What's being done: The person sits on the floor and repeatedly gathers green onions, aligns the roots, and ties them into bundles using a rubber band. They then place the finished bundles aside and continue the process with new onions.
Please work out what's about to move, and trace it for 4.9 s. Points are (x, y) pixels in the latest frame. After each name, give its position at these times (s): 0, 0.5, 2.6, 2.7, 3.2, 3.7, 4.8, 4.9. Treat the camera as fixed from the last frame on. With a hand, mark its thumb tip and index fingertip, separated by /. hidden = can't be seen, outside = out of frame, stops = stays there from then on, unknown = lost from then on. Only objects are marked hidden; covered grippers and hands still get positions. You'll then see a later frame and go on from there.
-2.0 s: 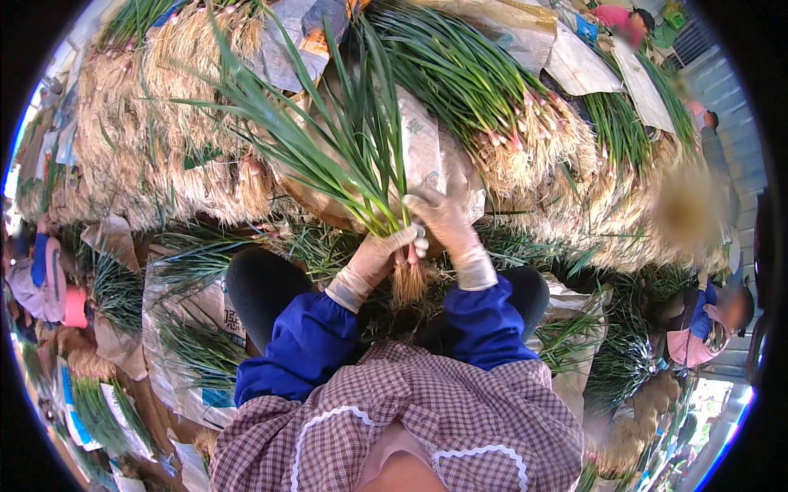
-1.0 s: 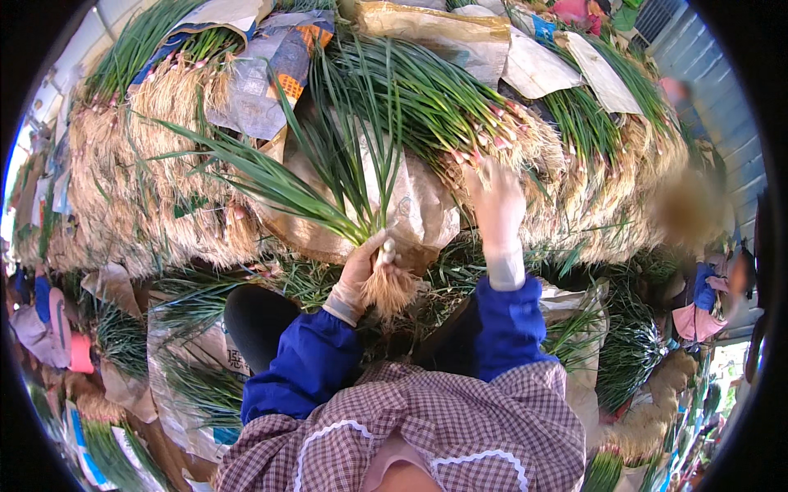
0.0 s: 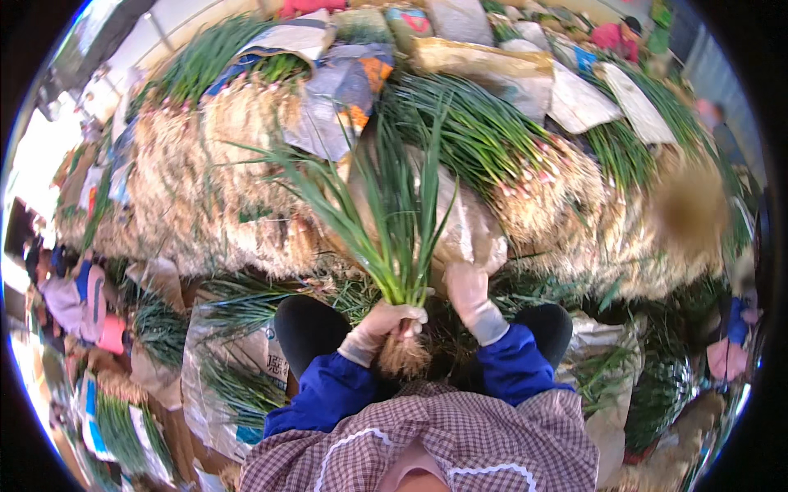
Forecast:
bunch of green onions: (394, 246) (382, 225) (392, 257) (398, 258) (393, 256) (379, 229) (393, 245) (392, 240)
single green onion: hidden hidden (445, 236) (449, 245) (576, 268) hidden hidden hidden
left hand: (417, 311)/(424, 311) (416, 255)/(416, 274) (427, 297)/(438, 298) (431, 301)/(434, 298) (423, 292)/(430, 299) (413, 269)/(420, 265) (430, 284)/(429, 281) (426, 285)/(424, 283)
right hand: (450, 270)/(450, 259) (520, 172)/(528, 167) (443, 266)/(443, 268) (441, 279)/(446, 277) (560, 293)/(559, 284) (592, 318)/(592, 312) (441, 265)/(437, 272) (446, 272)/(449, 277)

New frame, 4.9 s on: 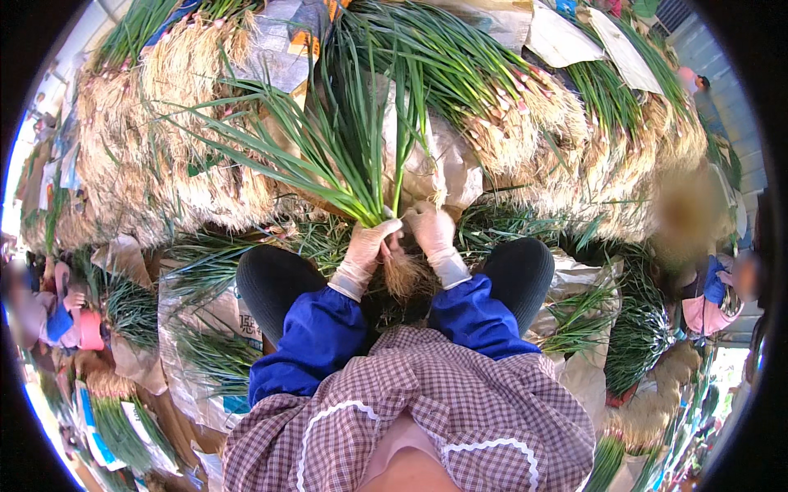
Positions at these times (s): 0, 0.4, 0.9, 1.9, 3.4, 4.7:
bunch of green onions: (357, 175) (366, 175) (335, 166) (345, 134) (328, 193) (350, 187)
left hand: (397, 221)/(395, 219) (399, 229)/(404, 222) (380, 203)/(384, 206) (395, 189)/(411, 190) (363, 238)/(360, 231) (397, 236)/(406, 241)
right hand: (417, 207)/(420, 212) (423, 168)/(432, 155) (455, 291)/(452, 301) (511, 103)/(525, 94) (417, 185)/(408, 186) (425, 216)/(434, 197)

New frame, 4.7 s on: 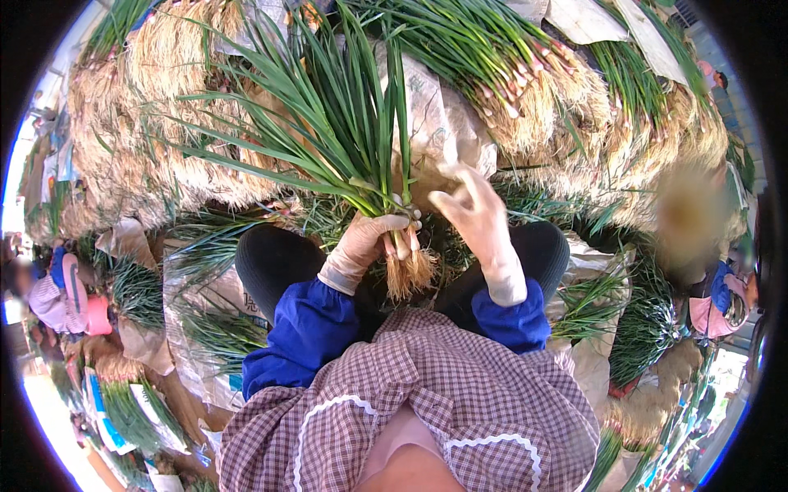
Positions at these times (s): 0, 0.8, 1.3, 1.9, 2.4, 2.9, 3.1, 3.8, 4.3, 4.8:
bunch of green onions: (355, 162) (352, 173) (342, 133) (355, 137) (351, 149) (338, 149) (329, 151) (343, 179) (351, 134) (367, 133)
single green onion: hidden hidden hidden (406, 137) (425, 140) (362, 150) (407, 181) hidden hidden hidden
left hand: (405, 215)/(414, 221) (389, 232)/(398, 216) (387, 189)/(399, 193) (410, 180)/(421, 183) (381, 183)/(395, 183) (368, 181)/(390, 158) (356, 187)/(383, 169) (345, 217)/(382, 179) (392, 177)/(402, 183) (425, 170)/(432, 167)
right hand: (436, 195)/(446, 174) (440, 177)/(440, 174) (511, 82)/(523, 77) (430, 193)/(440, 196) (431, 201)/(441, 202) (407, 216)/(403, 199) (472, 247)/(463, 245) (529, 211)/(530, 193) (566, 191)/(572, 182) (437, 206)/(445, 199)

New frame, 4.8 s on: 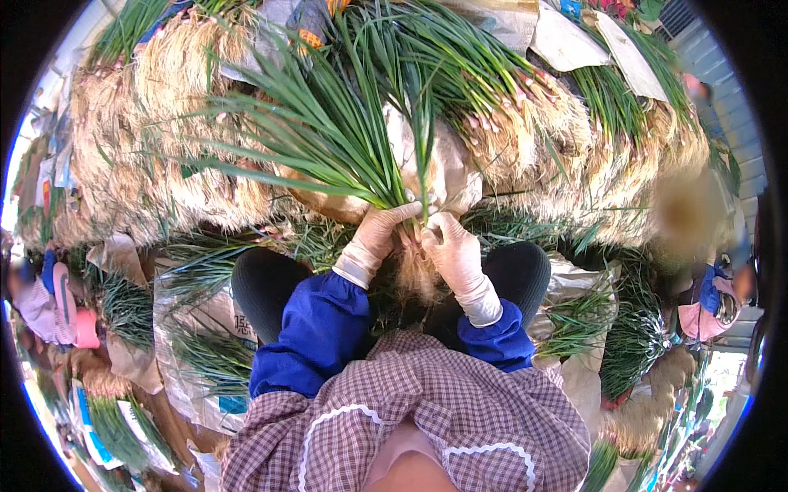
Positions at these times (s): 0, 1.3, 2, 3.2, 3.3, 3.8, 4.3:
bunch of green onions: (359, 162) (357, 183) (343, 193) (346, 168) (332, 171) (295, 178) (294, 143)
left hand: (414, 198)/(421, 195) (390, 228)/(405, 232) (372, 247)/(388, 232) (386, 217)/(391, 233) (361, 218)/(373, 230) (296, 211)/(318, 188) (327, 203)/(350, 143)
right hand: (426, 233)/(433, 226) (401, 205)/(396, 209) (410, 234)/(414, 229) (395, 218)/(405, 219) (419, 197)/(427, 195) (494, 369)/(480, 364) (515, 118)/(523, 116)

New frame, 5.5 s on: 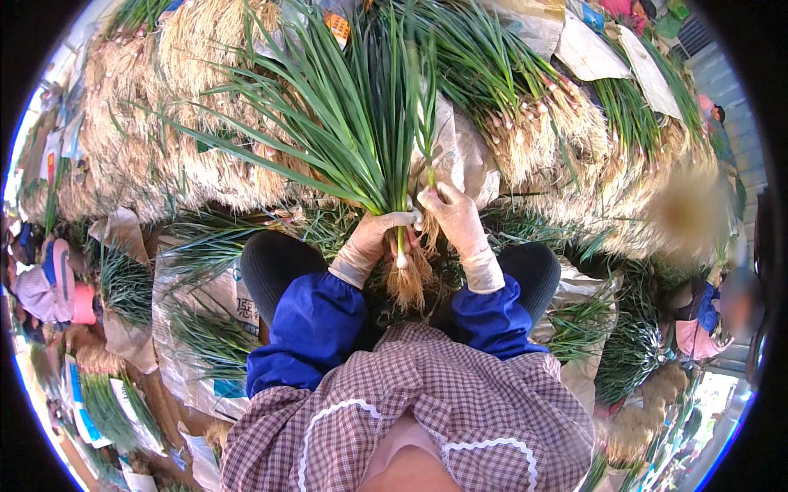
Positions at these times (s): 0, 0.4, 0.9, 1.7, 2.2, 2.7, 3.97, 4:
bunch of green onions: (369, 162) (377, 168) (375, 167) (374, 161) (370, 166) (371, 170) (473, 165) (478, 162)
left hand: (407, 214)/(417, 219) (409, 220)/(421, 215) (417, 220)/(421, 222) (407, 219)/(409, 210) (386, 222)/(408, 221) (396, 215)/(406, 221) (448, 215)/(441, 200) (452, 210)/(446, 194)
right hand: (423, 198)/(426, 197) (418, 205)/(419, 204) (442, 193)/(446, 190) (508, 135)/(534, 128) (436, 216)/(433, 219) (440, 242)/(441, 242) (430, 238)/(432, 202) (432, 236)/(437, 199)

